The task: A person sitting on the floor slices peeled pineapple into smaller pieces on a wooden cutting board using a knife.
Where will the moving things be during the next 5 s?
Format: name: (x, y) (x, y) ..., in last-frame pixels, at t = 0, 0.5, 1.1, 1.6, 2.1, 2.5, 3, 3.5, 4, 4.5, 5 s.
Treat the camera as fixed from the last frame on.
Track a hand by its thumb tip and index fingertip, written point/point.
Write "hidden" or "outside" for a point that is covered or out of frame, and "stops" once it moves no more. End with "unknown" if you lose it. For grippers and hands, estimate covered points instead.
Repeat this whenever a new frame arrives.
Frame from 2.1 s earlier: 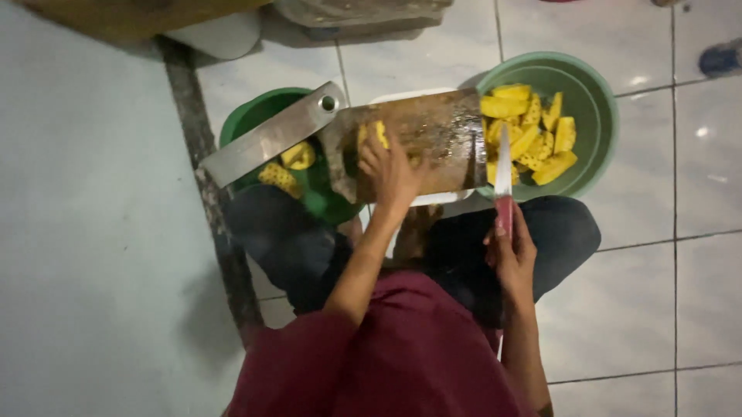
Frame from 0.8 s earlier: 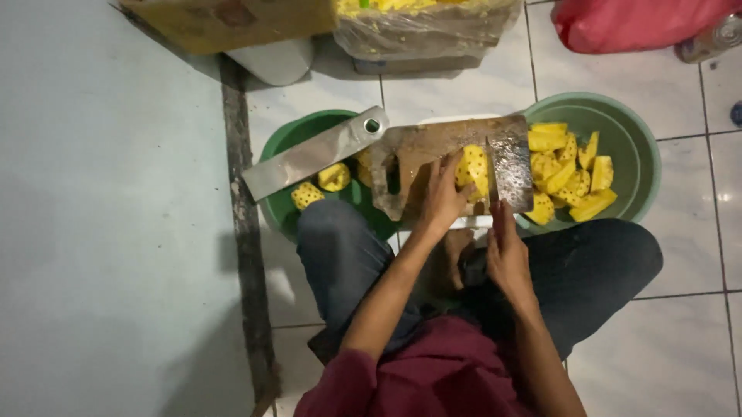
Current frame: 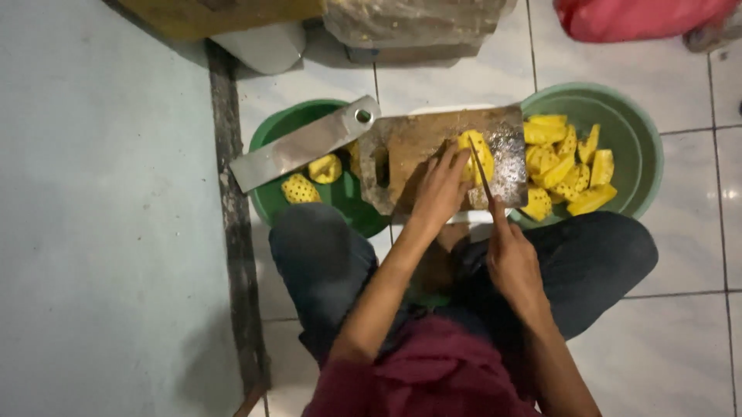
red-handled knife: (490, 198) (490, 198) (490, 192) (508, 196) (498, 203) (491, 198) (487, 194) (482, 179) (481, 188) (478, 211) (474, 188)
left hand: (468, 185)/(469, 152) (470, 191)/(467, 153) (468, 192)/(469, 146) (467, 187)/(465, 125) (464, 193)/(466, 131) (464, 189)/(464, 132) (460, 190)/(462, 146) stops
right hand: (496, 238)/(496, 197) (497, 238)/(493, 197) (494, 234)/(492, 196) (502, 237)/(516, 196) (496, 247)/(502, 207) (495, 238)/(493, 203) (492, 241)/(489, 196) (489, 219)/(484, 178) (485, 231)/(484, 191) (476, 260)/(484, 220) (471, 233)/(477, 193)

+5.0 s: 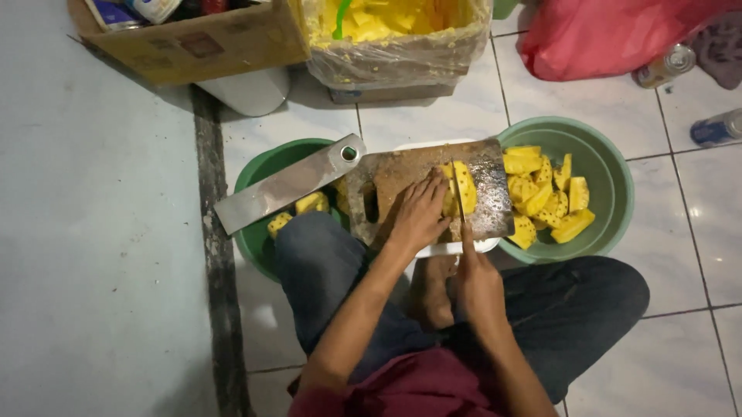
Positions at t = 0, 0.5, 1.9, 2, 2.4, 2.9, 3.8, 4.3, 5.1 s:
red-handled knife: (463, 220) (462, 201) (473, 246) (473, 243) (473, 249) (473, 268) (473, 260) (464, 196) (466, 231)
right hand: (463, 265)/(466, 226) (464, 245)/(466, 204) (476, 288)/(479, 252) (478, 290)/(480, 254) (478, 295)/(479, 256) (476, 319)/(478, 275) (476, 298)/(476, 266) (464, 237)/(466, 201) (465, 270)/(466, 238)

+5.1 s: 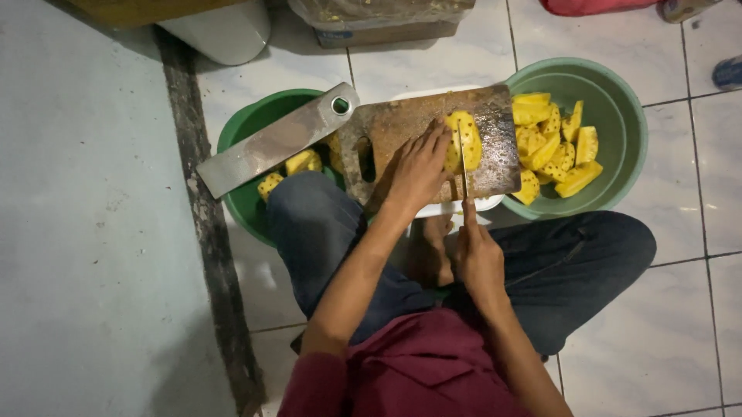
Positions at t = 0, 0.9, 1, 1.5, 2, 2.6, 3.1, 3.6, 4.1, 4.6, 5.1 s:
red-handled knife: (466, 193) (491, 205) (488, 204) (470, 198) (465, 154) (462, 201) (465, 240) (471, 189) (470, 197) (470, 181) (463, 145)
left hand: (445, 172)/(449, 130) (442, 168)/(459, 138) (443, 167)/(457, 138) (448, 165)/(458, 141) (441, 166)/(453, 143) (443, 158)/(453, 138) (441, 162)/(453, 138) (447, 156)/(456, 136) (447, 158)/(458, 137) (447, 159)/(457, 140) (442, 150)/(455, 137)
right hand: (463, 234)/(466, 201) (483, 246)/(493, 217) (483, 239)/(490, 209) (470, 241)/(473, 207) (465, 194)/(467, 157) (459, 247)/(466, 207) (459, 278)/(471, 245) (469, 229)/(472, 199) (468, 240)/(471, 205) (469, 218)/(470, 182) (462, 186)/(465, 148)

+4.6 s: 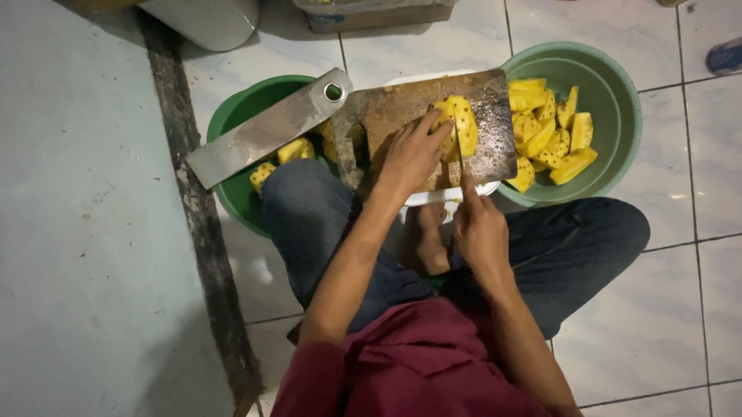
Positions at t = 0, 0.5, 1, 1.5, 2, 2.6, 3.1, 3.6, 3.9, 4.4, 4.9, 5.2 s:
red-handled knife: (464, 171) (457, 135) (459, 185) (458, 220) (466, 189) (462, 184) (456, 139) (458, 191) (458, 219) (471, 205) (466, 185) (461, 184)
right hand: (463, 209)/(465, 173) (457, 177)/(459, 138) (455, 225)/(459, 191) (453, 256)/(459, 225) (462, 226)/(468, 195) (461, 222)/(464, 190) (459, 178)/(458, 145) (456, 227)/(457, 196) (453, 255)/(457, 221) (467, 244)/(477, 211) (461, 225)/(469, 190) (459, 220)/(464, 188)

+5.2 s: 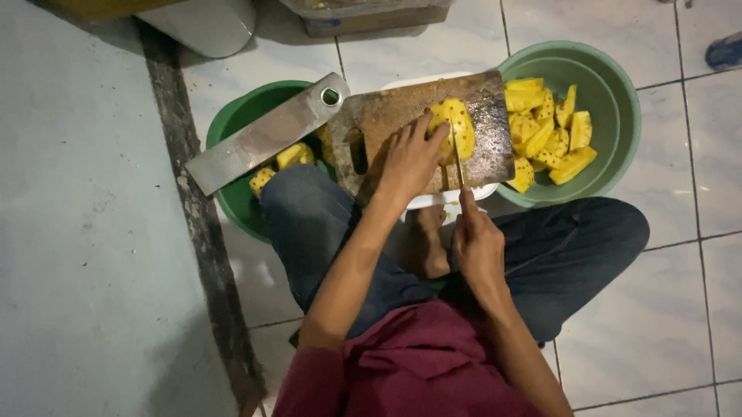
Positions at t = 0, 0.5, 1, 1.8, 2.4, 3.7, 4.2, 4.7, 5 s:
red-handled knife: (461, 183) (455, 149) (460, 219) (462, 182) (456, 144) (461, 186) stops
right hand: (461, 219)/(465, 187) (454, 190)/(457, 154) (457, 253)/(461, 223) (460, 219)/(466, 190) (458, 183)/(460, 147) (456, 216)/(461, 188) (461, 233)/(463, 201) stops

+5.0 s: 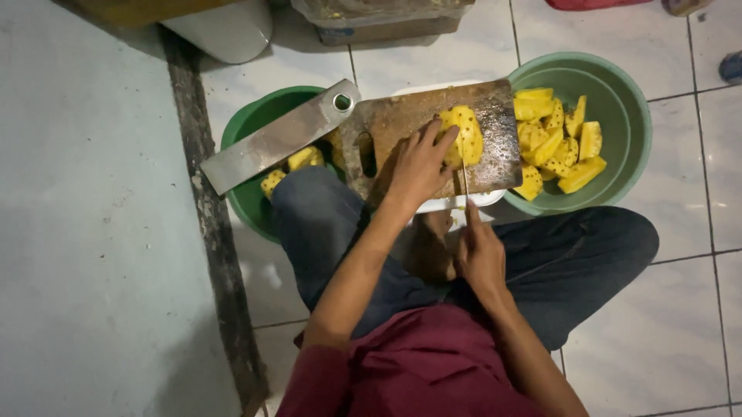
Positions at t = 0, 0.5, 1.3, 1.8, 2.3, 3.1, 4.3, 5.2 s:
red-handled knife: (467, 197) (467, 208) (468, 209) (472, 197) (474, 190) (475, 176) (473, 172) (493, 229)
left hand: (447, 166)/(456, 129) (448, 167)/(456, 132) (450, 166)/(453, 126) (453, 168)/(453, 125) (454, 168)/(452, 123) (455, 173)/(450, 120) (454, 174)/(453, 118) (441, 172)/(434, 108)
right hand: (465, 235)/(469, 203) (463, 248)/(472, 213) (467, 247)/(470, 216) (471, 239)/(471, 207) (471, 219)/(472, 190) (477, 213)/(477, 184) (469, 207)/(470, 177) (481, 267)/(505, 235)

